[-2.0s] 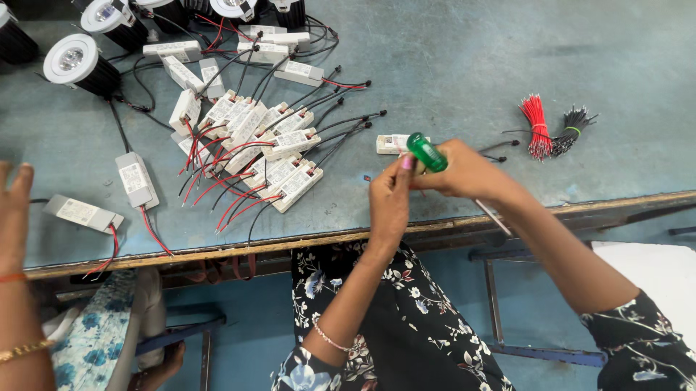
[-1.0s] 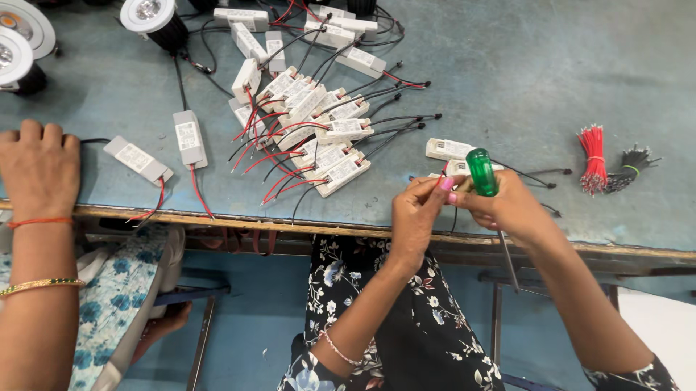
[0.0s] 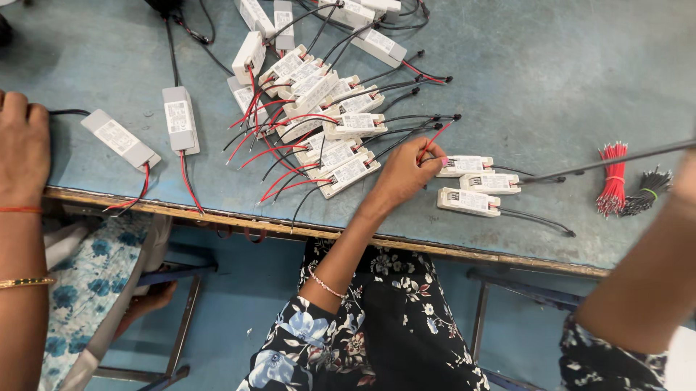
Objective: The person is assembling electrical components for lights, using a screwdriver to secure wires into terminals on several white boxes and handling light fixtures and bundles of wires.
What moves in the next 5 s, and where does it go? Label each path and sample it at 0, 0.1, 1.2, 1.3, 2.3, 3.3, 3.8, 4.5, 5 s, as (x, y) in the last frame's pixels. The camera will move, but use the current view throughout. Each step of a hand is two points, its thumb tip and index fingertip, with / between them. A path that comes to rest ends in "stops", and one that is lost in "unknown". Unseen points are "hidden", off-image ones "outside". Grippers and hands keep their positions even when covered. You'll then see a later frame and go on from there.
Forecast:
green-handled screwdriver: (652, 153) (634, 144) (568, 125) (567, 125) (561, 119) (573, 113) (559, 114) (583, 121) (556, 92)
short red wire: (434, 140) (428, 142) (430, 138) (430, 138) (434, 135) (431, 152) (458, 105) (438, 147) (433, 136)
left hand: (444, 160)/(439, 161) (442, 159)/(440, 159) (435, 159)/(429, 161) (434, 160)/(429, 161) (439, 158)/(433, 156) (431, 152)/(423, 151) (445, 116)/(446, 107) (439, 144)/(434, 145) (443, 147)/(433, 139)
right hand: outside outside/(691, 143) (657, 130)/(595, 109) (655, 129)/(593, 108) (655, 105)/(587, 103) (678, 106)/(595, 97) (679, 115)/(570, 113) (685, 115)/(610, 105) (664, 79)/(568, 87)

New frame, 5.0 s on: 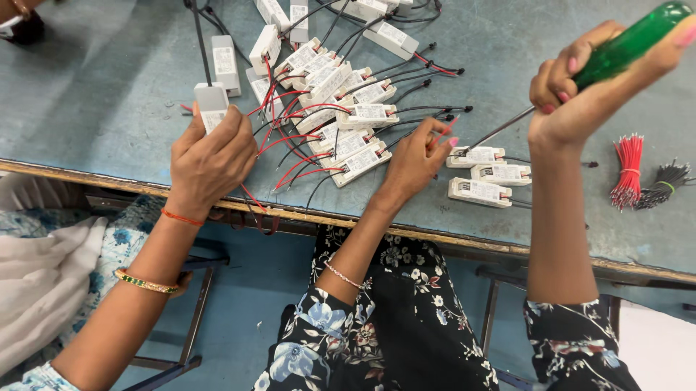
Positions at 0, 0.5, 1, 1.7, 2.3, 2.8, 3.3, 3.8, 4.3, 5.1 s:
green-handled screwdriver: (568, 87) (560, 81) (573, 79) (585, 89) (589, 89) (581, 87) (576, 89) (657, 225) (592, 249) (588, 245)
white LED driver box: (475, 156) (475, 156) (475, 156) (475, 156) (475, 156) (475, 156) (475, 156) (477, 161) (467, 161) (302, 40)
short red wire: (444, 133) (445, 132) (437, 146) (436, 148) (439, 149) (444, 151) (445, 153) (450, 157) (442, 161) (279, 79)
left hand: (454, 143)/(444, 136) (443, 135)/(437, 129) (450, 147)/(444, 144) (448, 150)/(442, 150) (448, 150)/(440, 151) (454, 151)/(446, 148) (457, 156)/(448, 151) (461, 166)/(452, 148) (456, 174)/(453, 152) (303, 83)/(284, 62)
right hand: (678, 72)/(580, 82) (672, 61)/(575, 82) (674, 69)/(580, 76) outside/(604, 89) outside/(597, 94) (690, 64)/(591, 85) (687, 60)/(587, 84) (695, 213)/(636, 231) (584, 202)/(580, 228) (578, 213)/(574, 231)

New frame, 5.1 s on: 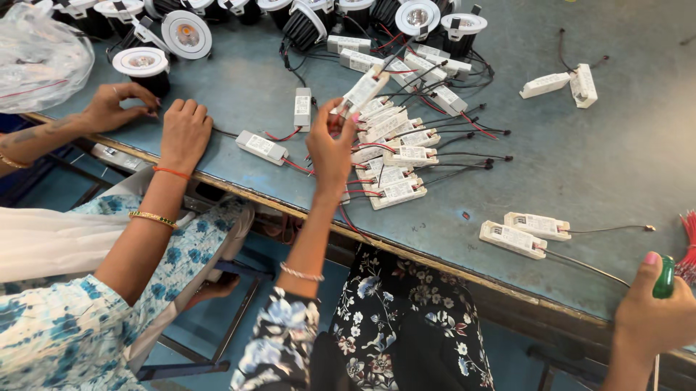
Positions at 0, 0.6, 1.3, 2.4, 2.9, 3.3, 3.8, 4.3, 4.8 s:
green-handled screwdriver: (660, 315) (641, 317) (634, 313) (651, 326) (648, 325) (647, 319) (649, 319) (647, 320) (662, 300)
white LED driver box: (362, 91) (425, 73) stops
white LED driver box: (545, 85) (545, 85) (545, 85) (545, 85) (545, 85) (545, 85) (547, 209) (539, 219) (518, 219)
white LED driver box: (583, 85) (583, 85) (562, 86) (537, 192) (555, 162) (549, 191) (550, 191) (537, 204) (524, 202)
white LED driver box: (537, 226) (537, 226) (537, 226) (537, 226) (537, 226) (537, 226) (537, 229) (529, 238) (512, 233)
white LED driver box: (513, 239) (513, 239) (513, 239) (513, 239) (513, 239) (513, 239) (513, 239) (518, 255) (506, 246)
left hand: (356, 121)/(344, 105) (487, 119)/(478, 85) (558, 83)/(548, 78) (529, 204)/(541, 183) (532, 166)/(544, 163) (546, 199)/(546, 190) (564, 228)/(565, 209) (548, 273)/(557, 223) (508, 277)/(544, 214)
right hand: (644, 275)/(643, 298) (626, 265)/(627, 289) (614, 255)/(620, 282) (639, 260)/(643, 288) (634, 263)/(636, 293) (631, 280)/(632, 303) (635, 278)/(636, 301) (632, 276)/(633, 295) (647, 255)/(636, 279)

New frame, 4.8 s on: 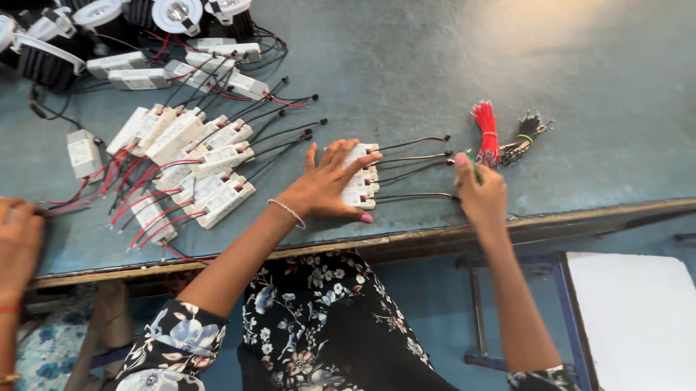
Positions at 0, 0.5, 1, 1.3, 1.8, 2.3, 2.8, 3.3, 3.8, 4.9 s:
green-handled screwdriver: (484, 190) (521, 158) (478, 239) (470, 236) (471, 239) (466, 243) (479, 237) (480, 230) (507, 205) (442, 65)
bundle of red wires: (486, 134) (484, 136) (442, 222) (438, 234) (442, 238) (440, 239) (449, 237) (449, 229) (483, 196) hidden
white LED driver box: (357, 171) (345, 159) stops
white LED driver box: (355, 186) (346, 174) stops
few short red wires: hidden hidden hidden hidden hidden hidden hidden hidden (242, 151) (325, 122)
left hand: (369, 226)/(377, 156) (432, 194)/(428, 175) (423, 202)/(422, 192) (417, 204)/(419, 202) (416, 211)/(422, 208) (417, 212)/(422, 208) (414, 208)/(420, 207) (427, 218)/(437, 215) (215, 152)/(225, 139) (337, 124)/(336, 125)
right hand: (460, 158)/(466, 181) (481, 140)/(503, 144) (437, 228)/(450, 235) (432, 232)/(447, 241) (436, 234)/(430, 214) (432, 236)/(431, 224) (448, 229)/(441, 214) (448, 224)/(434, 202) (480, 188)/(478, 196) (488, 21)/(452, 48)

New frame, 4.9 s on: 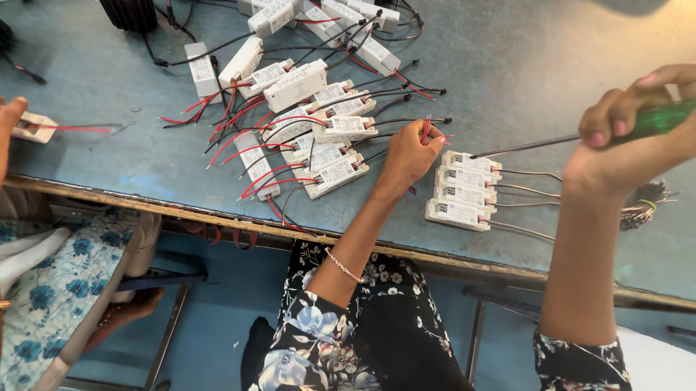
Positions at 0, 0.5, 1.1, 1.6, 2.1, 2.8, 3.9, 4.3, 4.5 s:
green-handled screwdriver: (614, 130) (592, 119) (587, 118) (581, 95) (574, 93) (605, 145) (580, 137) stops
few short red wires: (426, 130) (433, 129) (438, 133) (436, 132) (445, 138) (460, 136) (443, 149) stops
left hand: (441, 138)/(435, 138) (434, 133)/(439, 138) (449, 151)/(441, 153) (443, 152)/(436, 152) (450, 151)/(441, 145) (457, 144)/(460, 127) (439, 163)/(436, 162) stops
right hand: outside/(637, 118) (678, 86)/(611, 101) (684, 82)/(602, 101) (651, 32)/(595, 82) (630, 33)/(579, 77) outside/(626, 125) (654, 85)/(599, 120) (626, 78)/(596, 116) (628, 79)/(602, 115)

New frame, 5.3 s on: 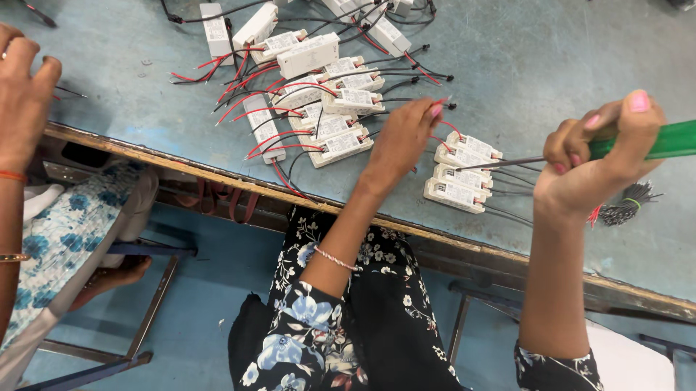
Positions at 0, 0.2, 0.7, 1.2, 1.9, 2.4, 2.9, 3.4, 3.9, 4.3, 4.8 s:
green-handled screwdriver: (593, 150) (585, 149) (576, 148) (575, 144) (581, 146) (651, 161) (595, 230) (611, 247) (583, 261) (581, 253) (585, 252)
bundle of black wires: (628, 204) (628, 204) (628, 204) (628, 204) (628, 204) (628, 204) (581, 212) (597, 233) (566, 247) (566, 238) (573, 236)
few short red wires: (439, 105) (452, 83) (426, 159) (427, 165) (434, 170) hidden hidden hidden hidden hidden hidden
left hand: (437, 109)/(439, 110) (444, 95)/(444, 84) (431, 165)/(423, 163) (432, 174)/(430, 170) (438, 179)/(433, 175) (415, 162)/(408, 173) (421, 129)/(409, 131) (559, 173)/(532, 173) (581, 223)/(565, 225) (574, 212)/(565, 216) (573, 208)/(565, 208)
right hand: (643, 103)/(608, 131) (639, 101)/(604, 131) (635, 97)/(595, 135) (620, 94)/(592, 132) (607, 102)/(581, 132) (680, 121)/(657, 143) (579, 202)/(585, 229) (595, 224)/(594, 229) (564, 238)/(561, 247) (566, 226)/(561, 236) (575, 223)/(569, 218)

